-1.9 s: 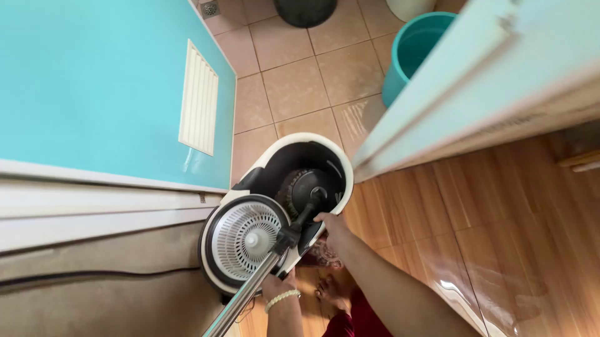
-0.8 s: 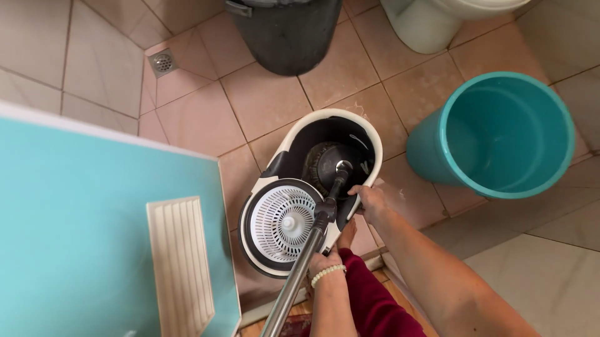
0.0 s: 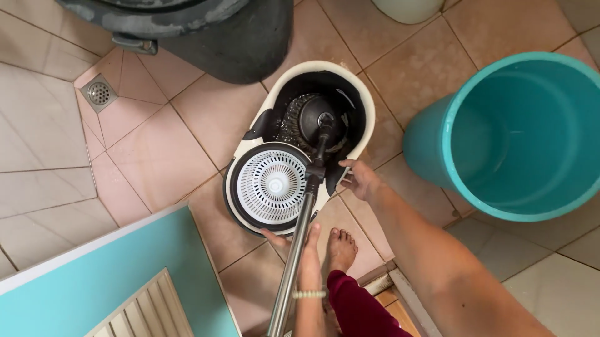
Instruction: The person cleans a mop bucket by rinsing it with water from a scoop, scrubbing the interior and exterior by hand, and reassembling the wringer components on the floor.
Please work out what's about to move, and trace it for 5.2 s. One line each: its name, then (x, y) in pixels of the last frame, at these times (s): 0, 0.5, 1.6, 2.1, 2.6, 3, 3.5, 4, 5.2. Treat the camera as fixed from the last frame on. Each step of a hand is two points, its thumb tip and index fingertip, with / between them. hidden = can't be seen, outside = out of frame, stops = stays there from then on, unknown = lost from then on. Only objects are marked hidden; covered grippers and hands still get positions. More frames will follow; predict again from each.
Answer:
spin mop with metal handle: (306, 211) (242, 145) outside (538, 239) (512, 165) (540, 210) (563, 233) (575, 240) (469, 239)
left hand: (316, 227)/(267, 231) (277, 107)/(277, 124) outside (512, 258)/(504, 230) (485, 188)/(477, 165) (495, 218)/(499, 203) (494, 236)/(505, 223) (507, 237)/(511, 224) (268, 179)/(266, 153)
right hand: (341, 162)/(339, 163) (357, 208)/(354, 201) (455, 215)/(427, 208) (421, 249)/(416, 240) (427, 228)/(428, 222) (415, 228)/(433, 223) (449, 236)/(444, 228) (473, 242)/(455, 235) (326, 155)/(348, 150)

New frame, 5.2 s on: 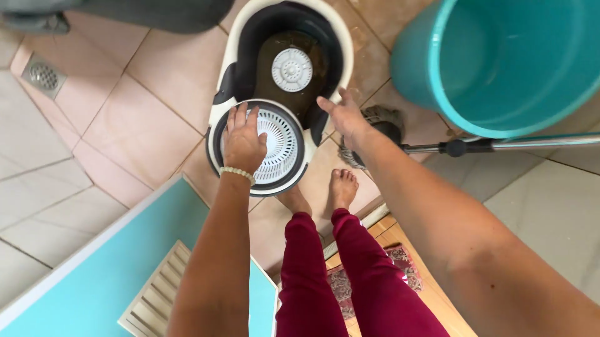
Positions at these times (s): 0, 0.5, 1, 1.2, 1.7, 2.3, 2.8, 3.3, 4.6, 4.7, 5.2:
black and white spin mop bucket: (277, 101) (263, 110) (269, 133) (251, 155) (171, 180) (140, 174) (94, 189) (72, 216) (244, 80) stops
left hand: (265, 137)/(257, 109) (230, 160)/(208, 145) (271, 198)/(260, 198) (262, 212)/(255, 207) (225, 229)/(197, 217) (155, 200)/(133, 198) (80, 222)/(83, 215) (37, 250)/(40, 238) (198, 164)/(193, 129) (200, 139)/(191, 99) outside
right hand: (319, 98)/(342, 87) (305, 152)/(317, 150) (290, 152)/(303, 157) (274, 143)/(285, 151) (207, 151)/(222, 156) (137, 146)/(150, 151) (67, 164)/(73, 161) (52, 182)/(59, 173) (235, 104)/(244, 101) (227, 76)/(236, 72) outside

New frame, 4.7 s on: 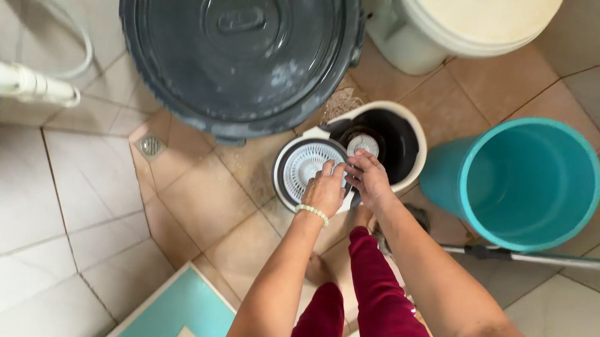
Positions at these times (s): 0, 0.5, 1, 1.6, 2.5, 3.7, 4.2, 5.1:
blue water scoop: hidden outside outside outside outside (256, 60) (250, 64) (234, 63)
round black bin lid: (242, 33) (242, 33) (242, 33) (287, 42) (271, 15) outside stops
left hand: (340, 189)/(341, 164) (460, 36)/(450, 16) (470, 14)/(458, 16) (280, 85)/(264, 73) (250, 91)/(232, 81) (263, 117)/(254, 115) (267, 125)/(265, 128) (237, 142)/(238, 140)
right hand: (358, 154)/(357, 151) (483, 26)/(474, 37) (435, 62)/(426, 52) (340, 71)/(360, 83) (331, 37)/(331, 49) (345, 100)/(353, 114) outside outside

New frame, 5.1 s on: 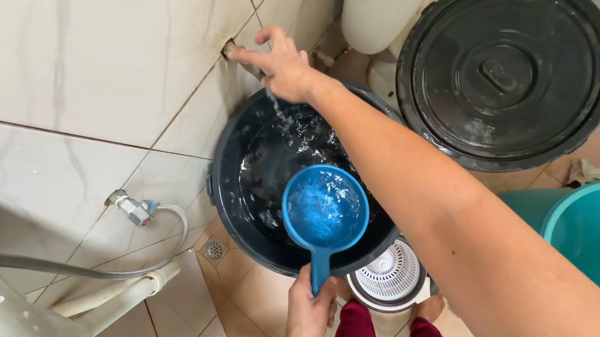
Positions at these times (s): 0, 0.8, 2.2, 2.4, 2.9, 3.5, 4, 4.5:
blue water scoop: (324, 211) (490, 301) (435, 281) (440, 271) (433, 228) (444, 231) (336, 289) (368, 304)
left hand: (333, 281)/(329, 270) outside/(448, 328) outside outside/(440, 329) (465, 306)/(453, 290) (475, 311)/(458, 288) outside outside
right hand: (265, 83)/(233, 56) (505, 282)/(492, 272) (433, 258)/(430, 254) (449, 269)/(452, 251) (443, 195)/(459, 164) (465, 201)/(474, 190) (367, 231)/(373, 209) (380, 265)/(379, 242)

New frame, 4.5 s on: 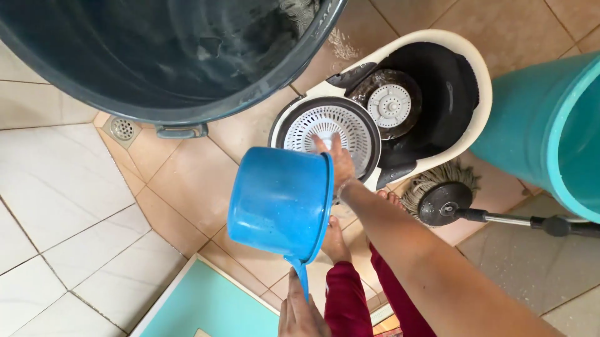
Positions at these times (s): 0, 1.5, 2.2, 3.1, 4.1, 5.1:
blue water scoop: (281, 206) (244, 207) (367, 112) (376, 61) stops
left hand: (305, 293)/(289, 274) (279, 313)/(267, 290) (360, 208)/(347, 190) (349, 140)/(339, 129) (348, 137)/(339, 125) (346, 133)/(338, 119)
right hand: (309, 162)/(312, 135) (374, 161)/(377, 151) (378, 119)/(377, 119) (365, 93)/(373, 80) (395, 134)/(394, 124) (344, 132)/(336, 116)

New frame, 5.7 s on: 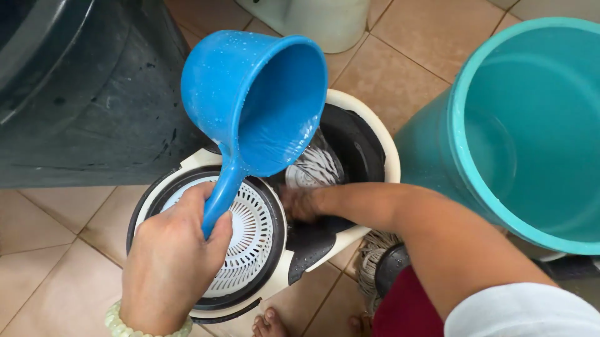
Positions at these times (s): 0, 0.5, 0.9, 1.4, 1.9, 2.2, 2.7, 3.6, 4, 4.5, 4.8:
black and white spin mop bucket: (277, 206) (277, 206) (277, 206) (277, 206) (250, 219) (230, 250) (261, 245) (294, 203) (308, 208) (254, 200) (297, 231)
blue water scoop: (255, 105) (249, 109) (236, 133) (100, 310) outside outside hidden outside outside outside outside
left hand: (227, 213)/(217, 190) (227, 219)/(216, 195) (193, 273)/(189, 240) outside outside outside unknown
right hand: (294, 222)/(276, 219) (282, 242)/(280, 243) (251, 181)/(241, 196) outside/(204, 290) outside/(213, 323) (313, 264)/(296, 210) (439, 232)/(377, 187) (356, 222)/(359, 187) (331, 221)/(339, 185) (308, 284)/(319, 220) (370, 334)/(372, 278)

